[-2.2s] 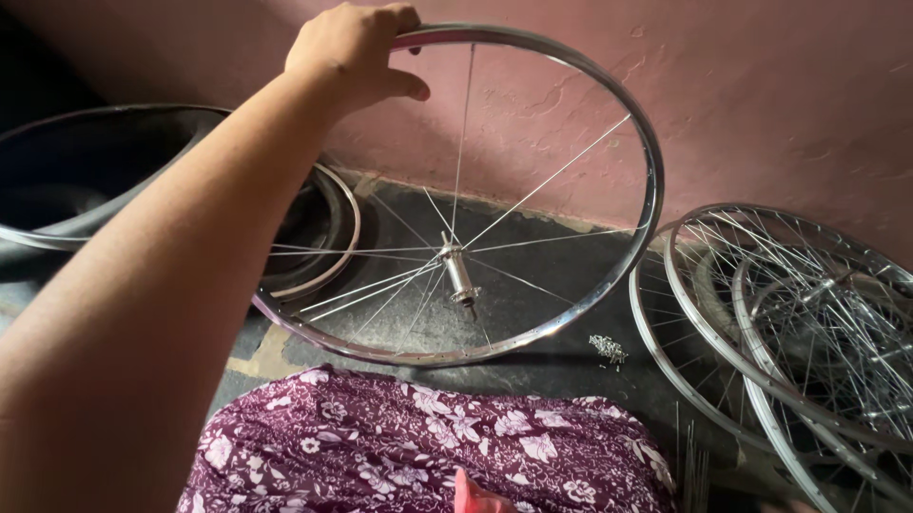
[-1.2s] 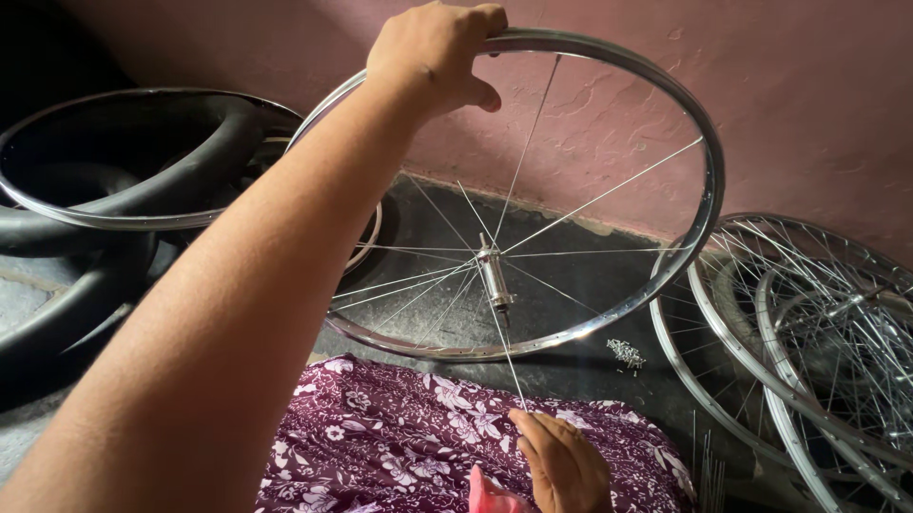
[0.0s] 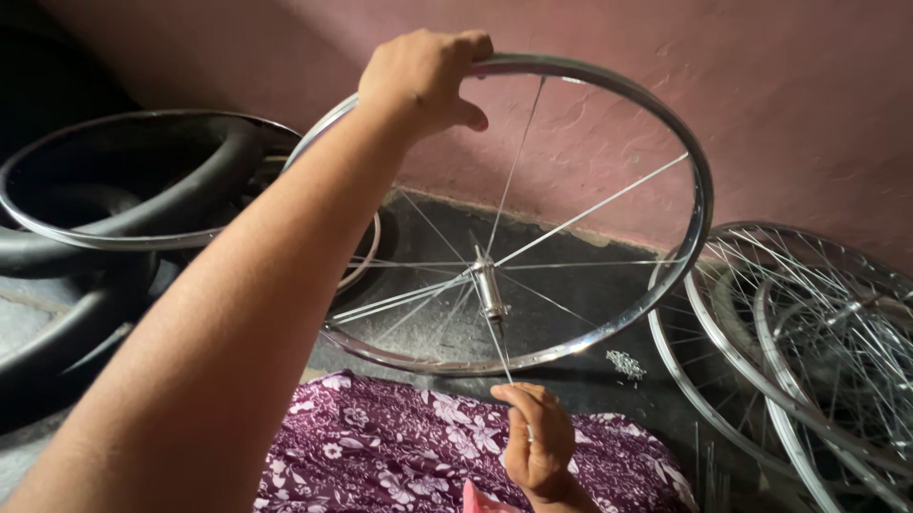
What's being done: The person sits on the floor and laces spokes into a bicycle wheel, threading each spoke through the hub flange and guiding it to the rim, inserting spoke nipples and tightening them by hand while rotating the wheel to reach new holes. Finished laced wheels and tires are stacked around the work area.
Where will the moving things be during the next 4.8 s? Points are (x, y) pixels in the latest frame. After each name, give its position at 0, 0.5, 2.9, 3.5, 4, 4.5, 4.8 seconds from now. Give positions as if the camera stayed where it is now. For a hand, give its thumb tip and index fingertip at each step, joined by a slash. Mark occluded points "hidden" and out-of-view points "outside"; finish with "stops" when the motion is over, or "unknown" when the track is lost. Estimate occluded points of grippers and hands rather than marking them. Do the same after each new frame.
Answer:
thin steel spoke: (505, 363) (508, 341) (465, 243) stops
left hand: (479, 125)/(480, 60) (483, 125)/(486, 57) (460, 112)/(461, 58) (468, 121)/(476, 62) stops
right hand: (518, 407)/(507, 390) (534, 395)/(522, 371) unknown

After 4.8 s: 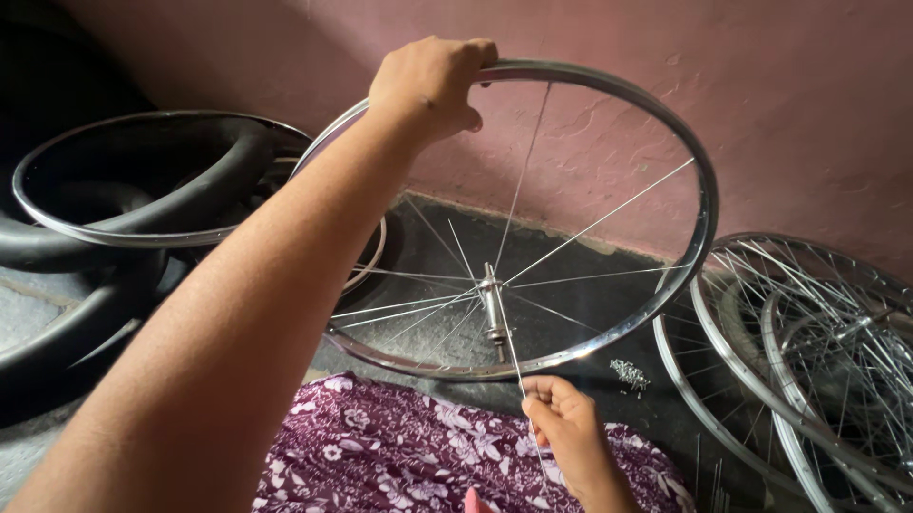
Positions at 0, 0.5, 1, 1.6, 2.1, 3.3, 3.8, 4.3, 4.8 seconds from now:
partly laced silver bicycle wheel: (502, 231) (506, 229) (506, 212) (507, 212) (513, 210) (536, 212) stops
thin steel spoke: (462, 256) (462, 256) (462, 256) (462, 256) (462, 256) (462, 256) (462, 256) (462, 256) (471, 217)
thin steel spoke: (524, 396) (525, 316) (546, 254) (540, 248) (550, 218) (579, 220) (548, 205) (544, 200) (562, 197)
left hand: (473, 125)/(485, 69) (476, 116)/(493, 68) (482, 101)/(489, 63) (484, 92)/(504, 50) (487, 97)/(500, 59) (521, 86)/(547, 60) (522, 84)/(551, 55) (522, 85)/(553, 53) (531, 85)/(561, 57)
right hand: (526, 401)/(520, 385) (519, 387)/(493, 337) (498, 336)/(513, 304) (493, 373)/(496, 359) (543, 312)/(562, 291) (549, 319)/(555, 306) (533, 313)/(538, 285) (522, 306)/(530, 281) (511, 308)/(523, 278)

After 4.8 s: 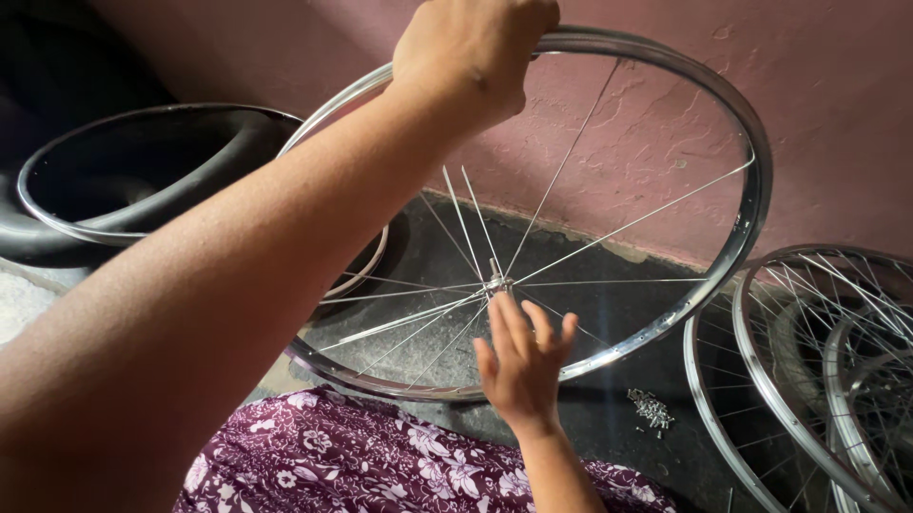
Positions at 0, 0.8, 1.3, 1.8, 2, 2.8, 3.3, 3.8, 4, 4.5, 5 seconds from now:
partly laced silver bicycle wheel: (516, 228) (564, 234) (527, 256) (422, 232) (431, 220) (422, 230) (435, 236) (423, 239) (418, 234) (401, 234) (422, 241)
thin steel spoke: (462, 225) hidden hidden (515, 295) (529, 288) (535, 297) (534, 301) (526, 306) (530, 306) (532, 321) (525, 275)
left hand: (501, 73)/(539, 35) (615, 57)/(584, 49) (580, 88)/(523, 32) (380, 151)/(407, 108) (348, 210)/(367, 166) (343, 277)/(331, 204) (348, 381)/(318, 319) (327, 356)/(318, 287) (327, 387)/(310, 329) (296, 322)/(272, 224) (330, 378)/(304, 280)
right hand: (483, 342)/(500, 307) (741, 371)/(849, 381) (534, 391)/(547, 373) (524, 355)/(538, 330) (552, 362)/(551, 343) (556, 362)/(548, 345) (553, 362)/(546, 345) (553, 365)/(545, 348) (563, 366)/(554, 350) (591, 381)/(583, 364) (473, 395)/(475, 366)

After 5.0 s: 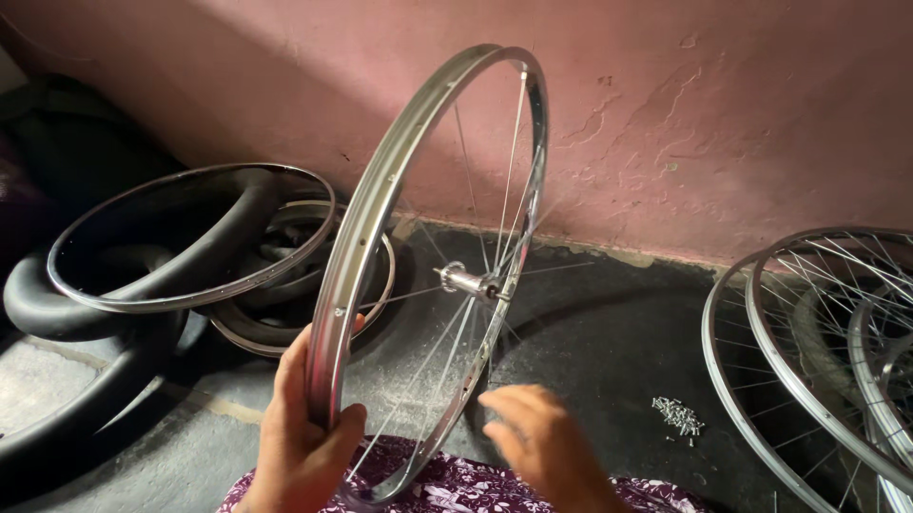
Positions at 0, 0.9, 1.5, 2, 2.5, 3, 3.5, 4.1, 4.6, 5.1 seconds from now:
partly laced silver bicycle wheel: (432, 274) (443, 288) (431, 286) (454, 285) (470, 285) (396, 305) (396, 311) (417, 283) (404, 245) (410, 245)
thin steel spoke: (537, 304) (534, 219) (458, 252) (475, 235) hidden hidden hidden (409, 328) (380, 263) (384, 268)
left hand: (358, 418)/(323, 326) (349, 435)/(333, 382) (367, 421)/(336, 364) (393, 410)/(399, 387) (368, 383)/(343, 308) (361, 365)/(365, 264) (321, 507)/(318, 378) (314, 410)/(355, 338) (278, 316)/(329, 255) (276, 314)/(322, 261)
right hand: (501, 419)/(500, 389) (504, 246)/(536, 217) (472, 272)/(445, 214) (476, 244)/(489, 243) (453, 285)/(436, 279) (432, 337)/(421, 325) (405, 355)/(402, 345) (585, 342)/(584, 338) (669, 451)/(676, 439) (679, 446)/(683, 435)

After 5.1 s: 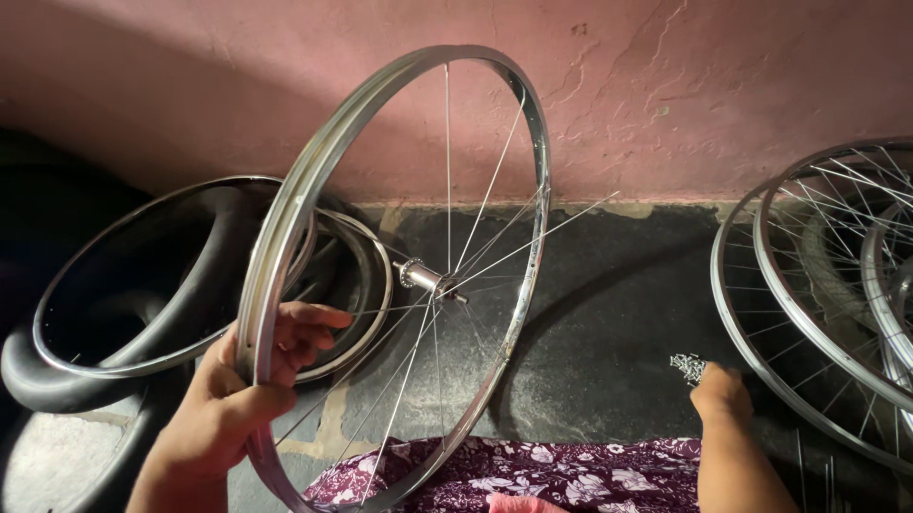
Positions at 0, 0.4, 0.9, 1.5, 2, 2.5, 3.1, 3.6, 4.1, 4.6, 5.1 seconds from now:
partly laced silver bicycle wheel: (404, 279) (406, 279) (445, 291) (498, 322) (525, 317) (534, 315) (530, 355) (534, 357) (528, 350) (529, 356) (528, 358)
thin steel spoke: (382, 311) (385, 312) hidden hidden (524, 396) (521, 389) stops
small metal spoke nipple: hidden (696, 368) (588, 448) hidden hidden hidden (637, 449) (643, 448) (634, 445) stops
left hand: (283, 395)/(316, 320) (295, 409)/(333, 337) (493, 382)/(481, 339) (546, 500)/(585, 478) (591, 463)/(607, 462) (596, 456)/(613, 452) (611, 440)/(621, 431) (624, 435)/(637, 431) (617, 435)/(627, 434) stops
right hand: (701, 379)/(704, 367) (690, 360)/(700, 373) (605, 411)/(591, 412) (608, 452)/(598, 448) (609, 459)/(602, 450) (626, 454)/(622, 440) (644, 480)/(651, 471) (644, 468)/(654, 461) (637, 472)/(646, 466) (640, 471)/(649, 467) (633, 479)/(639, 475)

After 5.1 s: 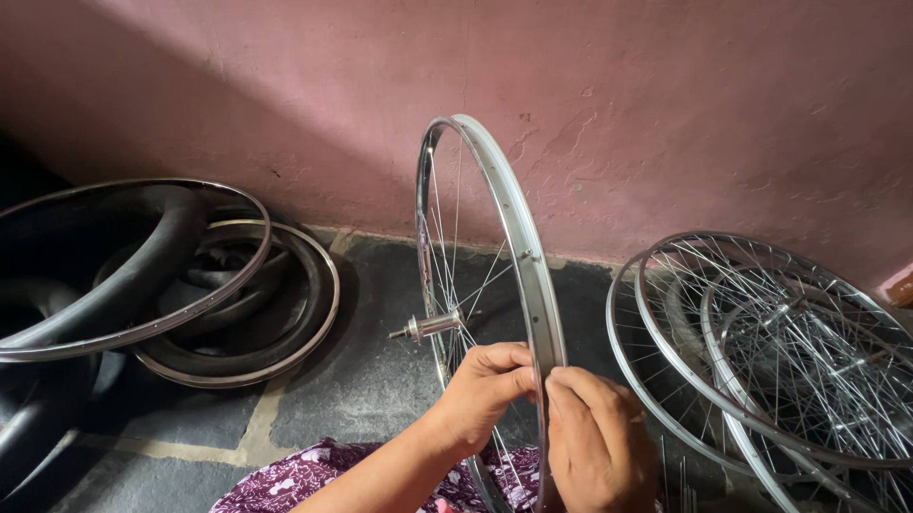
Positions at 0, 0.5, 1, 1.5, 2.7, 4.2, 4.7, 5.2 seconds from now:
partly laced silver bicycle wheel: (485, 316) (480, 316) (479, 314) (477, 315) (479, 315) (420, 298) (417, 288) (424, 299)
thin steel spoke: (475, 343) (476, 340) (474, 340) (473, 338) (469, 340) hidden (402, 327) hidden
thin steel spoke: (489, 278) (489, 278) (489, 278) (489, 278) (489, 278) (489, 278) (544, 285) (434, 296)
left hand: (540, 375)/(545, 375) (530, 379)/(542, 375) (529, 378)/(539, 371) (521, 375)/(534, 362) (523, 376)/(537, 376) (396, 387)/(403, 318) (316, 379)/(343, 308) (354, 407)/(372, 342)
right hand: (552, 387)/(556, 376) (565, 410)/(551, 384) (553, 406)/(550, 383) (540, 389)/(543, 373) (517, 473)/(578, 439) (450, 417)/(477, 367) (516, 290)/(528, 275) (436, 314)/(417, 279)

